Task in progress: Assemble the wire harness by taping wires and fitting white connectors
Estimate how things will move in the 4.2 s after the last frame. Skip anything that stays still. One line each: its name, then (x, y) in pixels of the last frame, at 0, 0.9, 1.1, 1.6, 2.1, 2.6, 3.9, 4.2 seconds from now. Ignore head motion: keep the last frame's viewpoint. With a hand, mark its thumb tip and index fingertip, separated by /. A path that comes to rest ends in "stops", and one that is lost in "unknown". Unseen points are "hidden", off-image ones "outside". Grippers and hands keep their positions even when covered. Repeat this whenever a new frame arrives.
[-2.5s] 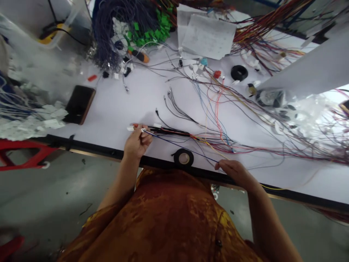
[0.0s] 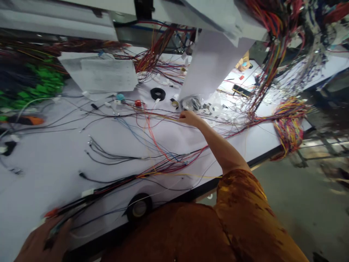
long thin dark wire: (188, 119) (223, 103) (235, 97) (174, 145) (170, 145) (165, 142) (137, 133) (126, 132)

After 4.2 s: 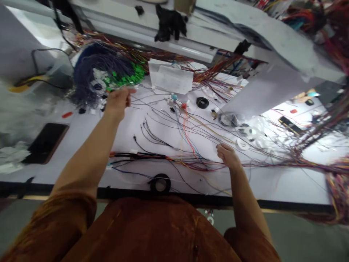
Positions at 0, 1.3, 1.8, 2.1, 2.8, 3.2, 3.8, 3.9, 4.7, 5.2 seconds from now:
blue and white wires with white connector: (139, 173) (139, 173) (137, 172) (137, 169) (136, 166) (137, 167) (137, 165) (136, 166) (131, 164) (119, 159)
long thin dark wire: (177, 122) (183, 148) (164, 161) (160, 160) (160, 150) (159, 150) (160, 152) (159, 153) (156, 158) hidden
left hand: (128, 87)/(135, 92) (127, 134)/(131, 139) (109, 172)/(110, 165) (109, 170)/(110, 169) (100, 154)/(104, 151) (105, 154)/(109, 152) (106, 154)/(111, 153) (105, 155)/(110, 153) (108, 159)/(110, 158) (104, 164)/(104, 159)
right hand: (216, 145)/(220, 149) (224, 144)/(226, 142) (116, 161)/(115, 157) (113, 159)/(115, 161) (113, 154)/(117, 155) (117, 153)/(120, 157) (116, 156)/(122, 158) (116, 156)/(121, 159) (120, 158)/(123, 163) (117, 161)/(117, 163)

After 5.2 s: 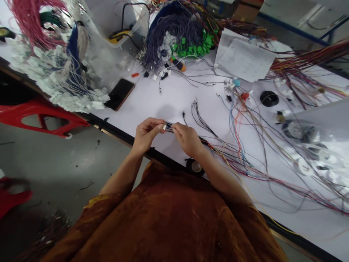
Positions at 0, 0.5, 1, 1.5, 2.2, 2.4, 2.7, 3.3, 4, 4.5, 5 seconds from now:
black tape roll: (195, 167) (195, 167) (195, 167) (185, 144) (172, 131) (167, 125) (176, 119) (174, 121) (189, 121) (174, 134) (186, 137)
multicolored wire harness with taped branches: (214, 148) (214, 148) (213, 147) (221, 149) stops
blue and white wires with white connector: (171, 129) (169, 128) (179, 130) (174, 127) (164, 121) (170, 124) (172, 129) stops
left hand: (165, 127)/(164, 124) (169, 124)/(167, 122) (163, 122)/(157, 121) (163, 121)/(158, 120) (163, 119)/(159, 116) (165, 121)/(160, 118) (168, 126)/(162, 123) (167, 125)/(160, 121) (176, 130)/(176, 122) (172, 120)/(171, 125) (170, 120)/(168, 122)
right hand: (172, 129)/(170, 132) (174, 131)/(172, 131) (214, 143)/(212, 141) (188, 141)/(188, 134) (171, 133)/(168, 122) (170, 137)/(169, 133) (179, 115)/(180, 117) (179, 124)/(180, 120) (194, 120)/(195, 112) (178, 146)/(176, 138) (186, 141)/(188, 129)

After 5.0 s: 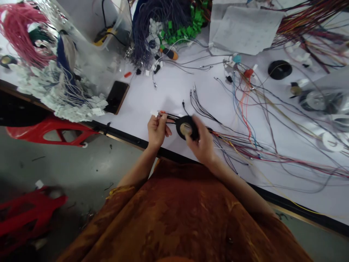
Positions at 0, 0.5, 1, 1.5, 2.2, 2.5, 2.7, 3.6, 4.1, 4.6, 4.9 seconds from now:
black tape roll: (187, 129) (192, 120) (185, 140) (187, 143) (187, 143) (185, 133) (188, 130) (184, 133) stops
multicolored wire harness with taped branches: (218, 135) (218, 135) (218, 135) (220, 138) (216, 138) (197, 134) (198, 136) (201, 138) (193, 134) (188, 132) (187, 133)
blue and white wires with white connector: (171, 122) (173, 125) (170, 123) (170, 136) (167, 132) (162, 119) (159, 118) (161, 119) stops
left hand: (166, 114)/(166, 117) (169, 123)/(170, 123) (177, 121)/(179, 127) (182, 138)/(181, 138) (176, 133)/(176, 134) (181, 119)/(182, 120) (187, 114)/(188, 116) (193, 118)/(191, 123) (191, 118)/(189, 123) stops
right hand: (187, 134)/(187, 120) (194, 116)/(195, 113) (187, 152)/(184, 137) (189, 121)/(188, 122) (182, 125)/(183, 127) (190, 118)/(193, 121) (192, 120)/(195, 123) (179, 106)/(182, 107) (175, 103)/(179, 107) stops

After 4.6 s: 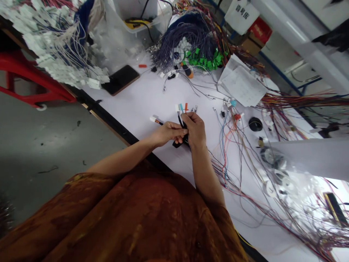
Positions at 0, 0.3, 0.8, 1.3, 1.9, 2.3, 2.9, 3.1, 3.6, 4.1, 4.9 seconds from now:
black tape roll: (177, 143) (177, 143) (176, 143) (185, 131) (182, 136) (202, 131) (188, 141) (198, 138) (196, 154) (206, 150) (196, 159)
multicolored wire harness with taped branches: (191, 146) (190, 146) (190, 146) (199, 152) (203, 155) (201, 152) (210, 161) (214, 163) (212, 166) (216, 171) (215, 171)
left hand: (191, 133)/(184, 136) (190, 135)/(183, 136) (190, 134)/(184, 137) (185, 140)/(184, 142) (186, 128)/(183, 132) (186, 134)/(184, 135) (189, 147)/(189, 148) (186, 141)/(186, 141) (197, 137)/(192, 140) (198, 144)/(195, 145) (199, 146)/(196, 147)
right hand: (183, 114)/(185, 119) (182, 114)/(183, 118) (182, 114)/(181, 117) (183, 127)/(183, 125) (175, 157)/(173, 145) (202, 131)/(202, 125) (192, 133)/(192, 131) (198, 139)/(199, 134) (192, 158)/(201, 147) (205, 149)/(210, 142) (204, 154)/(202, 148)

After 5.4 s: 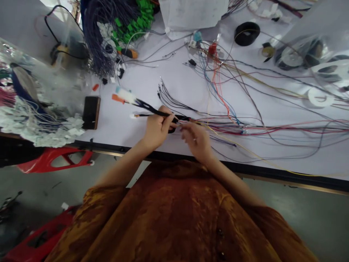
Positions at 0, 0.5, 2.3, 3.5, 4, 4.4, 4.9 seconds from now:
black tape roll: (172, 127) (190, 113) (170, 118) (170, 118) (183, 122) (189, 129) (190, 134)
multicolored wire harness with taped branches: (207, 127) (218, 125) (219, 130) (209, 131) (203, 133) (205, 135) (212, 135)
left hand: (176, 117)/(176, 121) (168, 123)/(170, 124) (185, 133)/(190, 134) (190, 127)/(194, 123) (182, 131)/(184, 133) (186, 129)/(185, 129) (185, 131)/(183, 132)
right hand: (180, 131)/(179, 124) (191, 114)/(192, 115) (187, 123)/(188, 121) (179, 145)/(178, 133) (196, 126)/(191, 121) (195, 134)/(190, 119) (189, 136)/(190, 130)

